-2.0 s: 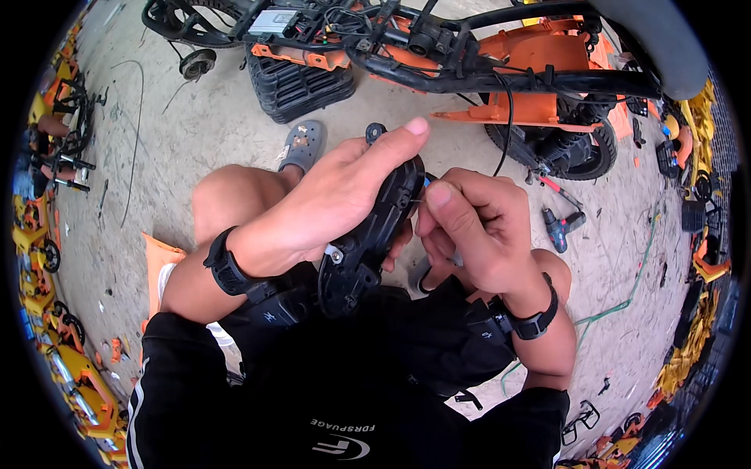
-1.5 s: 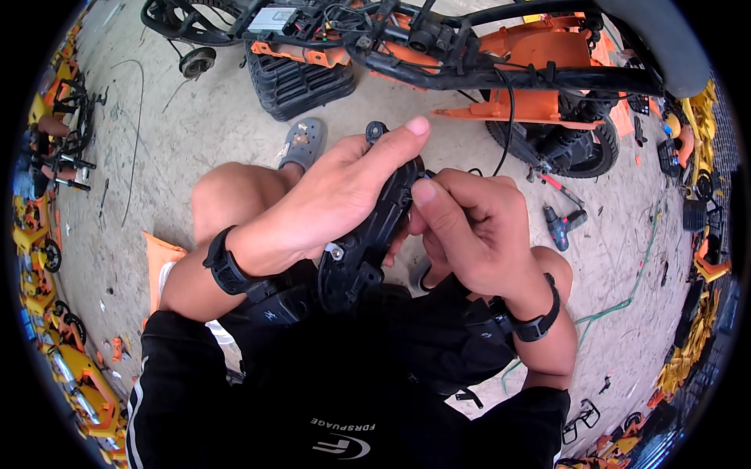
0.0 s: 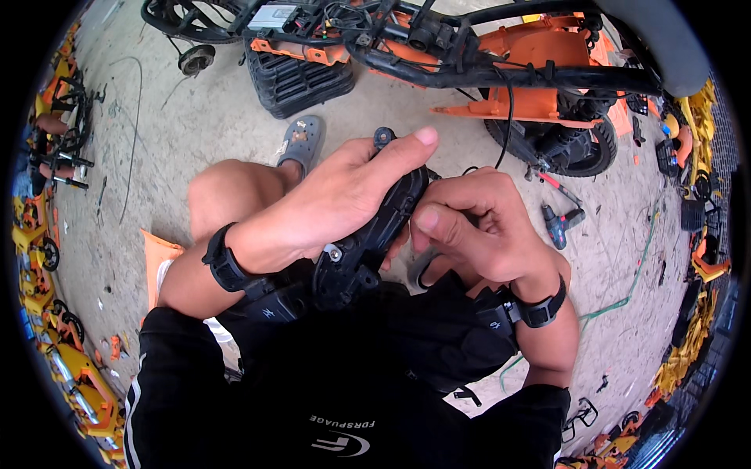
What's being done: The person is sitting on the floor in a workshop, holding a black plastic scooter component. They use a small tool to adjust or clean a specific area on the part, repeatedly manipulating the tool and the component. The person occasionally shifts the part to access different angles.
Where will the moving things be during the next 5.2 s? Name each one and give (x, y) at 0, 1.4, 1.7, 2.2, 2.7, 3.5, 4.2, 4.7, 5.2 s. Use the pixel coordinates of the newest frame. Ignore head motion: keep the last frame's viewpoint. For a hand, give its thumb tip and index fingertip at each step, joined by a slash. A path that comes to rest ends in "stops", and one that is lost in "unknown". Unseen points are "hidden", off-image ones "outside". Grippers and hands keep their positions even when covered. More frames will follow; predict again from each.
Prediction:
black plastic scooter light housing with wires: (368, 230) (367, 207) stops
thin metal pin tool: (412, 220) (405, 197) (401, 197) (404, 201) (401, 193) stops
left hand: (431, 129)/(418, 209) (411, 111)/(402, 168) (408, 108)/(397, 169) (394, 104)/(402, 166) (394, 104)/(401, 165) (398, 104)/(397, 165) (397, 107)/(400, 168) (397, 110)/(404, 173) (397, 109)/(398, 165)
right hand: (418, 219)/(419, 241) (417, 196)/(398, 214) (416, 195)/(394, 214) (415, 214)/(411, 194) (410, 203)/(412, 190) (419, 194)/(414, 204) (410, 204)/(411, 191) (410, 204)/(407, 191) (410, 200)/(414, 194)

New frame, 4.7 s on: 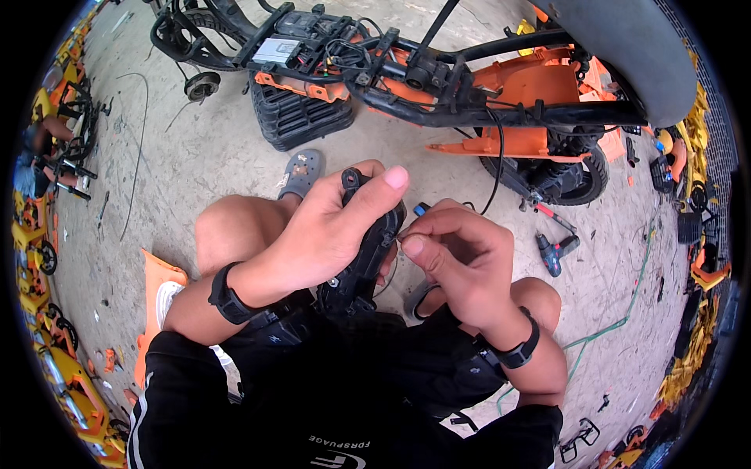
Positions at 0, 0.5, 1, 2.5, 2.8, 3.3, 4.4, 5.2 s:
black plastic scooter light housing with wires: (364, 251) (365, 249) (366, 251) (347, 222) (346, 227) (340, 221) (328, 205) (355, 258)
thin metal pin tool: (398, 239) (393, 240) (395, 242) (410, 243) (406, 238) (414, 247) (447, 227) (400, 262)
left hand: (392, 165)/(398, 220) (392, 164)/(393, 213) (394, 168)/(392, 212) (403, 256)/(390, 211) (399, 246)/(388, 219) (381, 229)/(375, 203) (373, 197)/(356, 170) (361, 141)/(396, 225)
right hand: (403, 250)/(401, 238) (403, 246)/(407, 241) (404, 239)/(392, 246) (421, 237)/(422, 238) (416, 241)/(421, 243) (425, 244)/(428, 246) (456, 224)/(451, 236) (416, 267)/(417, 253)

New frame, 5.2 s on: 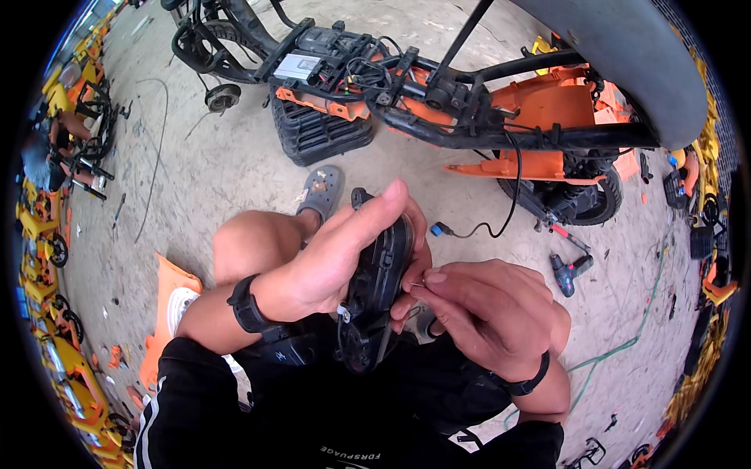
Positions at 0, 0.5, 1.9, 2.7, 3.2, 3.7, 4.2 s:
thin metal pin tool: (419, 285) (404, 280) (409, 275) (407, 270) (404, 274) (406, 278) (407, 268)
left hand: (384, 167)/(415, 248) (403, 179)/(414, 259) (429, 212)/(417, 264) (416, 202)/(417, 252) (424, 208)/(415, 261) (417, 201)/(417, 255) (422, 204)/(418, 256)
right hand: (433, 289)/(435, 277) (418, 296)/(430, 277) (440, 292)/(430, 275) (421, 284)/(426, 266) (433, 282)/(423, 273) (424, 281)/(421, 273) (425, 278)/(425, 264)

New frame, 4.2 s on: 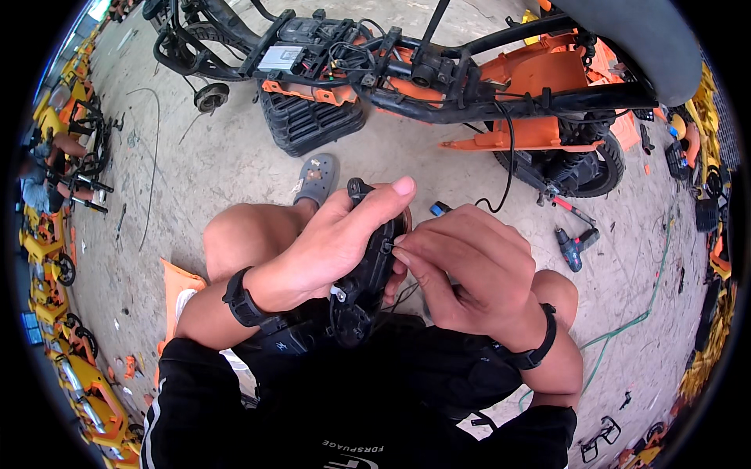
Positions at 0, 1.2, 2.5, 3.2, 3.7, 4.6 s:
left hand: (405, 177)/(406, 233) (405, 171)/(403, 232) (408, 177)/(396, 220) (410, 183)/(404, 231) (398, 166)/(398, 217) (402, 175)/(397, 224)
right hand: (415, 256)/(411, 240) (412, 252)/(417, 241) (429, 270)/(406, 244) (423, 278)/(416, 253) (420, 254)/(419, 234) (417, 268)/(412, 240)

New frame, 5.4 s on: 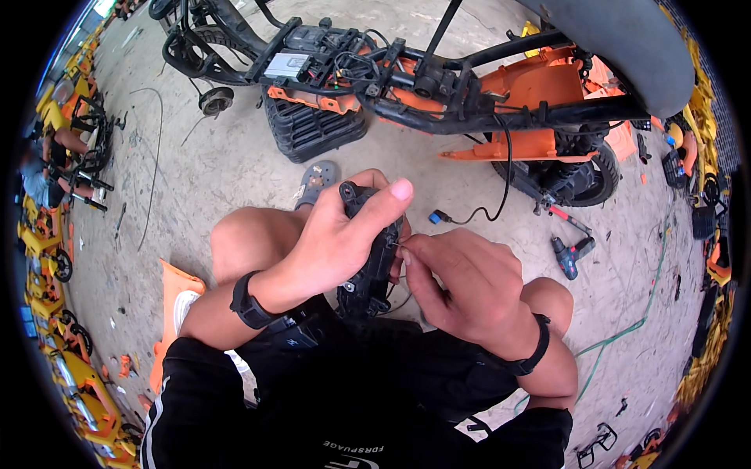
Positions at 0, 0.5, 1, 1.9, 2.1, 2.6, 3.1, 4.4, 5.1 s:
black plastic scooter light housing with wires: (370, 260) (369, 245) (370, 242) (366, 240) (371, 241) (364, 244) (368, 247) (374, 257) (374, 256)
thin metal pin tool: (399, 245) (396, 246) (392, 248) (384, 249) (386, 252) (385, 259) (387, 256) (391, 248) (397, 250)
left hand: (402, 179)/(392, 215) (409, 196)/(385, 210) (396, 194)/(377, 211) (389, 201)/(372, 207) (394, 209)/(376, 209) (388, 217)/(369, 213) (370, 186)/(370, 209) (394, 188)/(379, 213) (393, 184)/(379, 213)
right hand: (412, 262)/(416, 239) (412, 255)/(407, 245) (401, 248)/(392, 258) (395, 258)/(393, 255) (396, 260)/(393, 258) (393, 262)/(387, 278) (400, 268)/(400, 252) (408, 266)/(407, 249) (408, 262)/(414, 249)

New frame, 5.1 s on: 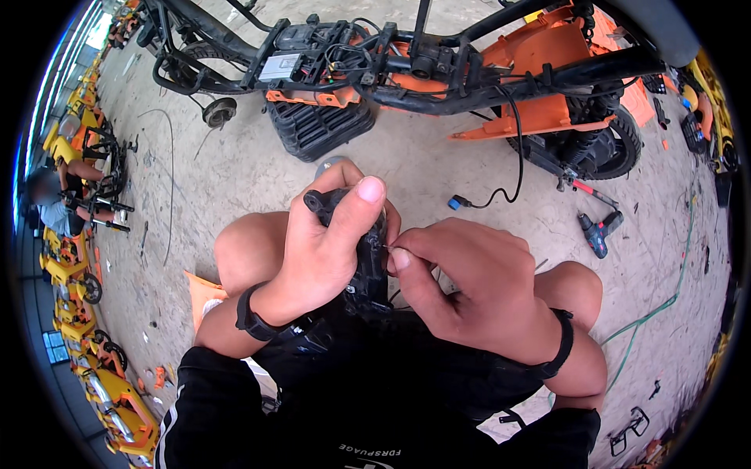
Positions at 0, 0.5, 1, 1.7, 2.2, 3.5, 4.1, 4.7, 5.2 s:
thin metal pin tool: (388, 249) (385, 247) (387, 247) (382, 246) (384, 243) (383, 236) (393, 222) stops
left hand: (373, 176)/(369, 209) (381, 182)/(368, 206) (374, 172)/(374, 212) (376, 170)/(374, 211) (379, 173)/(377, 212) (379, 167)/(373, 211) (369, 155)/(376, 205) (384, 161)/(390, 206) (387, 165)/(392, 207)
right hand: (404, 259)/(406, 246) (407, 256)/(403, 249) (410, 260)/(404, 242) (402, 261)/(400, 237) (402, 256)/(403, 233) (417, 261)/(400, 229) (416, 235)/(408, 217) (415, 241)/(405, 218) (415, 243)/(403, 222)

